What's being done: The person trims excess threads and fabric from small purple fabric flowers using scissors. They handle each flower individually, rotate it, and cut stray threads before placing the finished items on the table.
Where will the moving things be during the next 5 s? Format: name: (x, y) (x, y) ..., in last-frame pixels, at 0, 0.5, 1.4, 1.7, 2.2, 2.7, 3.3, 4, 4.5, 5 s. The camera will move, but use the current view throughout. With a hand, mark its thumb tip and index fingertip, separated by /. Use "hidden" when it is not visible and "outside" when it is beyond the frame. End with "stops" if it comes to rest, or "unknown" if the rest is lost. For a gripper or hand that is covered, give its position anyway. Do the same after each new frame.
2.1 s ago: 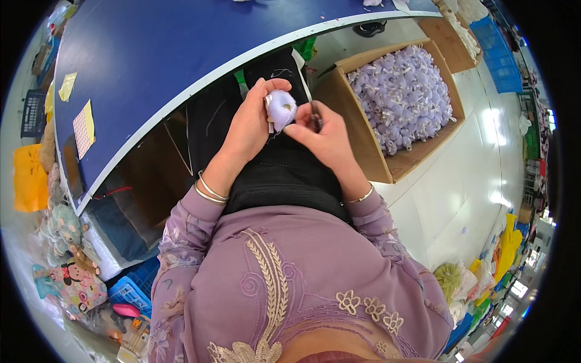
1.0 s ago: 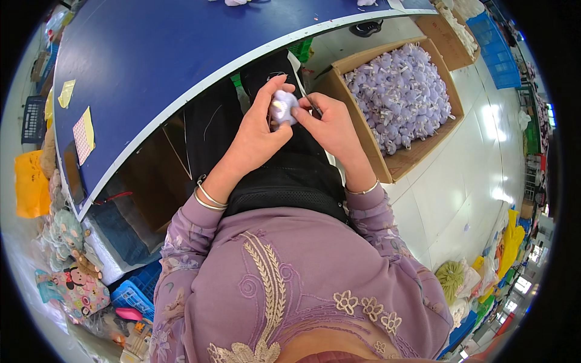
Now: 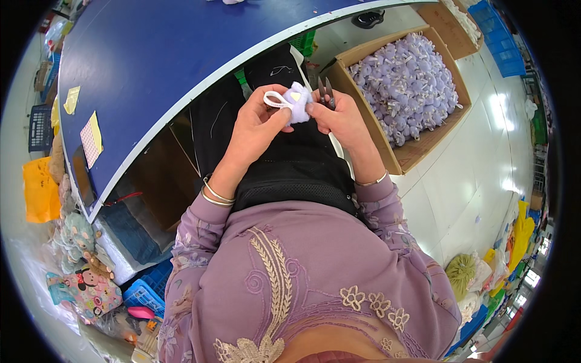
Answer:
small dark thread snips: (327, 94) (336, 95) (335, 101) (332, 106) (328, 113) (325, 112) (324, 106) (306, 117) (307, 112) (438, 92)
small purple plush flower: (296, 103) (306, 110) (306, 118) (306, 121) (304, 119) (300, 120) (291, 116) (282, 104) (284, 105) (417, 71)
left hand: (289, 110)/(287, 92) (291, 114)/(290, 102) (295, 124)/(295, 112) (297, 128)/(296, 119) (296, 126)/(294, 119) (293, 128)/(289, 121) (283, 122)/(282, 114) (272, 97)/(279, 87) (291, 112)/(290, 91) (293, 37)/(291, 17)
right hand: (308, 106)/(313, 109) (320, 106)/(325, 109) (316, 110)/(322, 112) (318, 112)/(323, 114) (318, 111)/(321, 110) (314, 111)/(320, 109) (307, 109)/(314, 108) (291, 120)/(293, 112) (298, 114)/(301, 115) (427, 82)/(425, 82)

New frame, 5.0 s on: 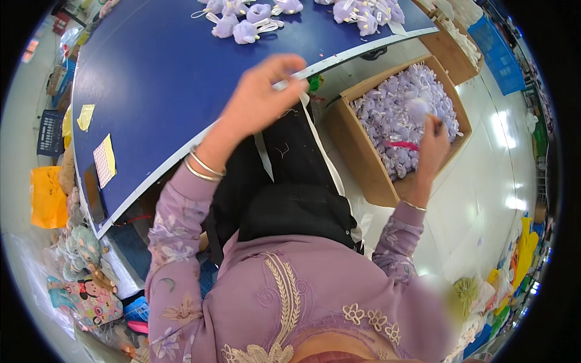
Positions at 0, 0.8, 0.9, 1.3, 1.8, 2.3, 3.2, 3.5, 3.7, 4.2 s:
small dark thread snips: (437, 128) (382, 117) (372, 116) (326, 113) (318, 123) (309, 123) (323, 127) (310, 143) (318, 130) (296, 153)
bunch of purple plush flowers: (241, 25) (252, 42) (250, 48) (272, 122) (288, 163) (281, 161) (279, 160) (280, 162) (281, 163) (274, 160)
left hand: (300, 84)/(298, 62) (262, 54)/(254, 32) (259, 60)/(251, 38) (276, 130)/(275, 105) (288, 157)/(298, 149) (282, 164)/(281, 148) (282, 156)/(283, 139) (285, 161)/(285, 142) (285, 164)/(288, 142) (278, 162)/(278, 139)
right hand: (426, 119)/(424, 118) (370, 114)/(364, 115) (361, 114)/(355, 117) (311, 116)/(303, 113) (299, 140)/(297, 128) (301, 131)/(292, 135) (306, 132)/(304, 131) (295, 143)/(298, 143) (304, 133)/(307, 137) (294, 160)/(303, 168)

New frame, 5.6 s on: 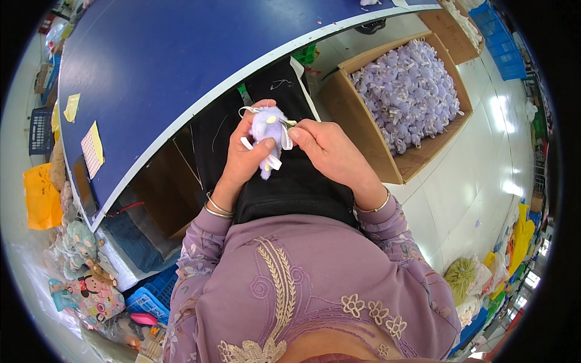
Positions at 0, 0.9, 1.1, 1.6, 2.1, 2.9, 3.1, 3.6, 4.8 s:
small dark thread snips: (291, 125) (353, 79) (314, 121) (332, 112) (447, 91) (295, 131) (306, 106) (343, 101) (320, 114)
bunch of purple plush flowers: (269, 136) (271, 150) (269, 149) (275, 136) (271, 139) (276, 135) (277, 132) (275, 139) (273, 140)
left hand: (273, 140)/(274, 111) (266, 157)/(286, 123) (264, 154)/(285, 124) (277, 131)/(285, 112) (254, 110)/(283, 110) (256, 103)/(286, 114) (256, 104)/(286, 114) (270, 112)/(282, 114) (275, 125)/(283, 110)
right hand: (294, 131)/(299, 142) (330, 85)/(328, 91) (299, 124)/(301, 119) (316, 116)/(312, 109) (426, 78)/(424, 74) (273, 137)/(273, 110) (288, 122)/(285, 108) (328, 102)/(332, 93) (301, 123)/(300, 121)

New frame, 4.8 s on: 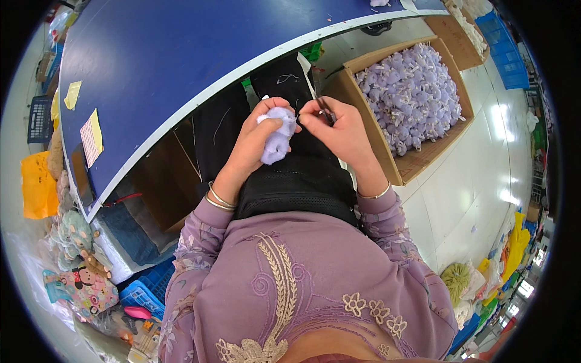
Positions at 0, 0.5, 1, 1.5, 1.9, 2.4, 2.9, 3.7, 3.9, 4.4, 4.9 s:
small dark thread snips: (326, 111) (332, 105) (325, 104) (313, 112) (303, 118) (301, 113) (314, 117) (385, 106) (326, 104) (327, 103) (345, 106)
bunch of purple plush flowers: (277, 134) (279, 134) (285, 131) (276, 131) (277, 130) (279, 132) (283, 132) (274, 137) (274, 135) (286, 125) (296, 121)
left hand: (280, 120)/(288, 105) (281, 126)/(288, 103) (288, 128)/(291, 106) (273, 110)/(283, 102) (272, 109)/(282, 101) (277, 113)/(286, 103) (276, 110)/(290, 103) (261, 98)/(284, 97) (254, 101)/(276, 102) (278, 126)/(290, 100) (294, 129)/(302, 106)
right hand: (307, 119)/(306, 117) (313, 110)/(313, 109) (310, 114)/(312, 118) (320, 105)/(321, 110) (301, 126)/(312, 129) (303, 118)/(312, 123) (296, 128)/(303, 111) (386, 92)/(376, 107) (322, 105)/(319, 112) (318, 105)/(313, 108) (336, 107)/(331, 118)

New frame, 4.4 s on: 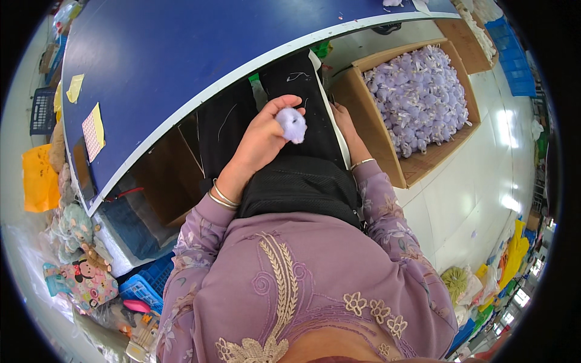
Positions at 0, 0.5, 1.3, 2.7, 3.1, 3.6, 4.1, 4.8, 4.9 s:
small dark thread snips: (333, 101) (352, 105) (326, 110) (443, 103) (387, 39) (357, 10) outside outside outside
bunch of purple plush flowers: hidden hidden hidden hidden outside outside (234, 9) (195, 34) (189, 35)
small purple plush flower: hidden hidden hidden outside outside outside outside (306, 0) (306, 2)
small purple plush flower: hidden hidden hidden hidden hidden hidden outside (213, 10) (209, 10)
left hand: (283, 125)/(296, 99) (299, 129)/(308, 105) (299, 128)/(300, 109) (270, 55)/(279, 42) outside outside (243, 15)/outside (205, 41)/(195, 17) (203, 41)/(193, 17)
right hand: (324, 103)/(319, 106) (342, 107)/(337, 117) (314, 124)/(311, 120) (443, 91)/(434, 88) (376, 35)/(362, 40) (344, 5)/(338, 16) outside outside/(303, 2) outside/(303, 2)

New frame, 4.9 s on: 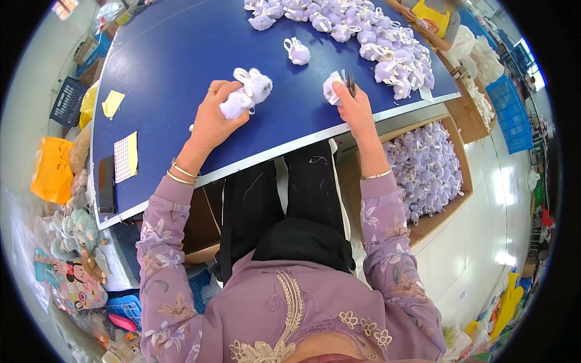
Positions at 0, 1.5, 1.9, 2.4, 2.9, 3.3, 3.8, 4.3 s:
small dark thread snips: (350, 86) (348, 117) (331, 163) (325, 195) (323, 187) (328, 196) (405, 178) (339, 192)
bunch of purple plush flowers: (236, 103) (242, 134) (251, 166) (283, 211) (288, 216) (287, 218) (297, 205) (301, 207)
small purple plush flower: (334, 90) (333, 119) (312, 165) (308, 191) (306, 199) (301, 199) (383, 166) hidden
small purple plush flower: (258, 86) (269, 93) stops
left hand: (247, 112)/(243, 88) (250, 147)/(247, 122) (256, 179)/(259, 155) (299, 203)/(297, 191) (301, 205)/(305, 193) (300, 203)/(305, 194) (299, 190)/(307, 189) (303, 197)/(311, 192)
right hand: (334, 84)/(331, 91) (338, 120)/(328, 123) (307, 182)/(311, 154) (310, 207)/(305, 194) (318, 192)/(306, 191) (312, 204)/(310, 197) (386, 179)/(388, 174) (322, 202)/(326, 184)

